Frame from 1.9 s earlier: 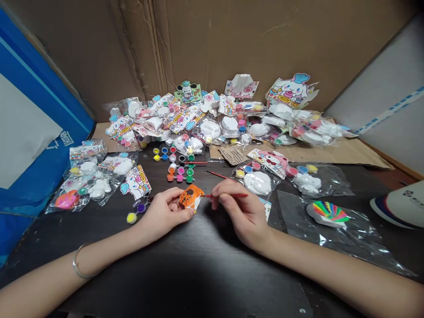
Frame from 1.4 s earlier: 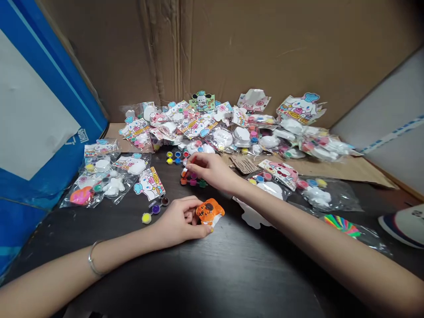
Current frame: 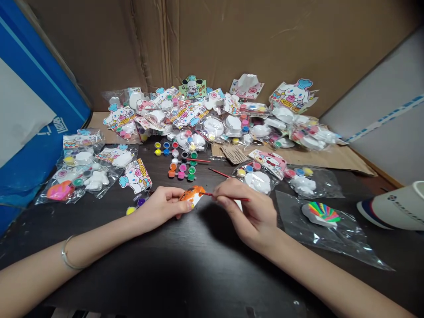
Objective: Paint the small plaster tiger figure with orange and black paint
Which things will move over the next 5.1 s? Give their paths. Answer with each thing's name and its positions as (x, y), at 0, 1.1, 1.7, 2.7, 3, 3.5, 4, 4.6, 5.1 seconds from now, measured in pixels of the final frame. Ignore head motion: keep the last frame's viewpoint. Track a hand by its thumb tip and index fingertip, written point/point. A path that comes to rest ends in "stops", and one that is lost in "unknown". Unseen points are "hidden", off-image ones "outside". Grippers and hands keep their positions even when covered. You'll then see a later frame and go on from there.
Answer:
thin red paintbrush: (227, 197) (220, 201) (225, 190) (225, 199) (226, 199) (219, 198) (174, 160) (185, 151) (218, 189)
left hand: (197, 205)/(191, 210) (196, 206)/(191, 210) (196, 205)/(194, 208) (197, 207)/(190, 211) (197, 208)/(190, 211) (196, 209)/(193, 210) (194, 214)/(192, 213) (196, 209)/(191, 213) (195, 209)/(194, 212)
right hand: (222, 192)/(216, 202) (221, 198)/(215, 208) (224, 187)/(220, 198) (219, 197)/(216, 209) (217, 202)/(213, 214) (216, 200)/(213, 213) (170, 160)/(171, 166) (182, 150)/(183, 158) (214, 187)/(210, 198)

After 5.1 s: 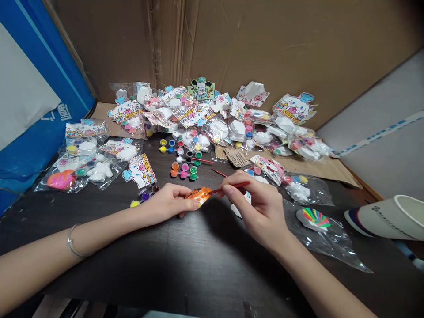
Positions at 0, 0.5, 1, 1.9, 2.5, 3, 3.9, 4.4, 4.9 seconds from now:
orange plaster tiger figure: (200, 195) (201, 196) (201, 196) (201, 196) (200, 197) (200, 197) (200, 202) (201, 207) (199, 201)
thin red paintbrush: (229, 187) (229, 192) (231, 194) (231, 198) (235, 194) (230, 200) (238, 171) (177, 157) (178, 159)
left hand: (203, 206)/(199, 209) (203, 205)/(198, 210) (204, 206)/(199, 210) (208, 211)/(204, 208) (205, 210)/(200, 208) (206, 211)/(200, 209) (205, 215)/(196, 211) (202, 226)/(192, 216) (195, 214)/(194, 206)
right hand: (225, 185)/(221, 195) (227, 189)/(223, 199) (226, 190)/(222, 200) (225, 195)/(220, 205) (229, 194)/(223, 203) (226, 198)/(221, 209) (224, 167)/(222, 178) (173, 163)/(174, 170) (176, 164)/(175, 171)

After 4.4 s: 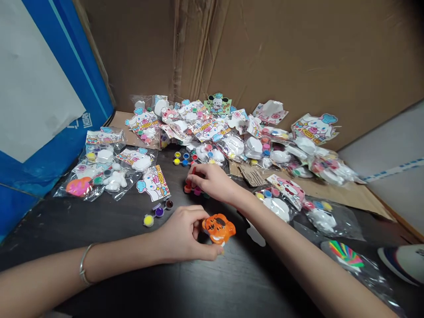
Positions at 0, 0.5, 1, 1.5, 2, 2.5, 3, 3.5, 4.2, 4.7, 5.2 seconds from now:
orange plaster tiger figure: (219, 229) (215, 221) (234, 235) (235, 238) (233, 236) (238, 220) (230, 234) (229, 231) (261, 197) (228, 221) (222, 228)
thin red paintbrush: (193, 170) (194, 173) (206, 170) (273, 180) (309, 202) (313, 202) (300, 203) (285, 208) (298, 185) (242, 192) (239, 202)
left hand: (221, 251)/(209, 237) (211, 235)/(211, 226) (212, 234)/(212, 219) (226, 244)/(243, 225) (226, 251)/(242, 230) (244, 233)/(240, 223) (234, 234)/(240, 239) (226, 223)/(237, 233) (217, 196)/(218, 201) (223, 243)/(221, 195) (229, 252)/(218, 208)
right hand: (188, 176)/(189, 184) (191, 178)/(190, 185) (200, 170)/(202, 176) (266, 176)/(266, 185) (298, 195)/(297, 202) (303, 195)/(305, 203) (292, 198)/(285, 202) (260, 227)/(268, 199) (249, 209)/(281, 172) (230, 231)/(238, 185) (227, 238)/(231, 191)

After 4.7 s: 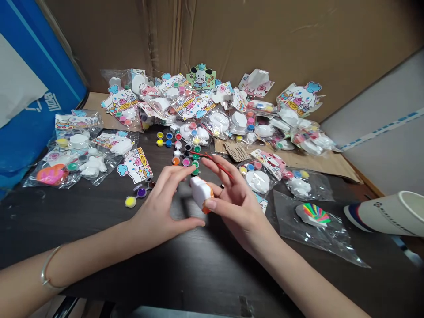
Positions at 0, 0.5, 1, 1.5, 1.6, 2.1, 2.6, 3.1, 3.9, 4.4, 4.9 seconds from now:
orange plaster tiger figure: (202, 193) (197, 200) (195, 201) (196, 199) (197, 200) (199, 208) (201, 207) (204, 213) (203, 214) (204, 216) (206, 219)
thin red paintbrush: (216, 163) (213, 173) (210, 176) (237, 165) (244, 162) (233, 164) (243, 161) (250, 196) (246, 204) (245, 208) (249, 206)
left hand: (201, 216)/(198, 170) (207, 223)/(194, 183) (196, 212)/(193, 185) (195, 211)/(194, 186) (194, 213)/(196, 186) (198, 216)/(204, 191) (195, 216)/(204, 191) (200, 226)/(208, 198) (200, 226)/(206, 197) (201, 228)/(208, 201) (200, 230)/(211, 203)
right hand: (202, 202)/(213, 158) (199, 208)/(208, 165) (197, 203)/(205, 169) (226, 178)/(230, 157) (230, 176)/(237, 154) (204, 202)/(226, 151) (230, 186)/(236, 153) (246, 196)/(232, 207) (235, 204)/(231, 218) (236, 204)/(231, 220) (244, 197)/(232, 211)

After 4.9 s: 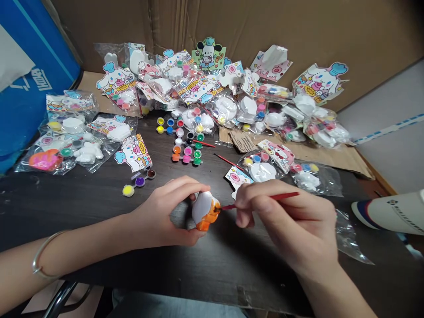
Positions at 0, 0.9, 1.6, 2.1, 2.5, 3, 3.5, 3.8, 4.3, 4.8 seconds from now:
orange plaster tiger figure: (206, 211) (201, 203) (192, 191) (193, 190) (206, 169) (209, 183) (210, 186) stops
thin red paintbrush: (258, 201) (248, 188) (173, 144) (182, 135) (265, 153) (248, 168) (256, 166) (253, 168) (253, 171) (252, 178)
left hand: (199, 222)/(213, 195) (190, 213)/(207, 185) (187, 205)/(195, 180) (189, 202)/(196, 179) (199, 177)/(212, 158) (200, 185)/(214, 169) (203, 187)/(214, 172) stops
right hand: (254, 191)/(238, 205) (248, 186)/(235, 205) (167, 145)/(169, 155) (181, 128)/(183, 140) (271, 145)/(248, 156) (246, 162)/(235, 179) (252, 160)/(238, 181) (249, 161)/(238, 182) (249, 162)/(239, 184) (248, 164)/(238, 187)

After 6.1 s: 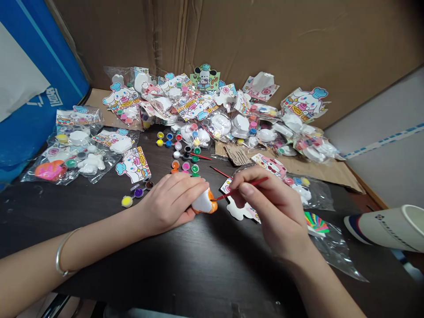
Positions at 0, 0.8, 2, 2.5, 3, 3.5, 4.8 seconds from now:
orange plaster tiger figure: (204, 201) (207, 206) (209, 209) (209, 210) (207, 211) (211, 210) (202, 196)
thin red paintbrush: (237, 190) (238, 179) (244, 186) (242, 197) (246, 196) (253, 196) (232, 174)
left hand: (196, 200)/(209, 188) (196, 204)/(209, 192) (200, 207)/(212, 197) (200, 206)/(208, 200) (204, 210)/(215, 218) (198, 205)/(208, 210) (196, 201)/(198, 190)
right hand: (237, 180)/(233, 192) (234, 169)/(232, 172) (237, 176)/(231, 178) (234, 183)/(226, 187) (236, 185)/(229, 187) (247, 182)/(239, 187) (202, 201)/(220, 159)

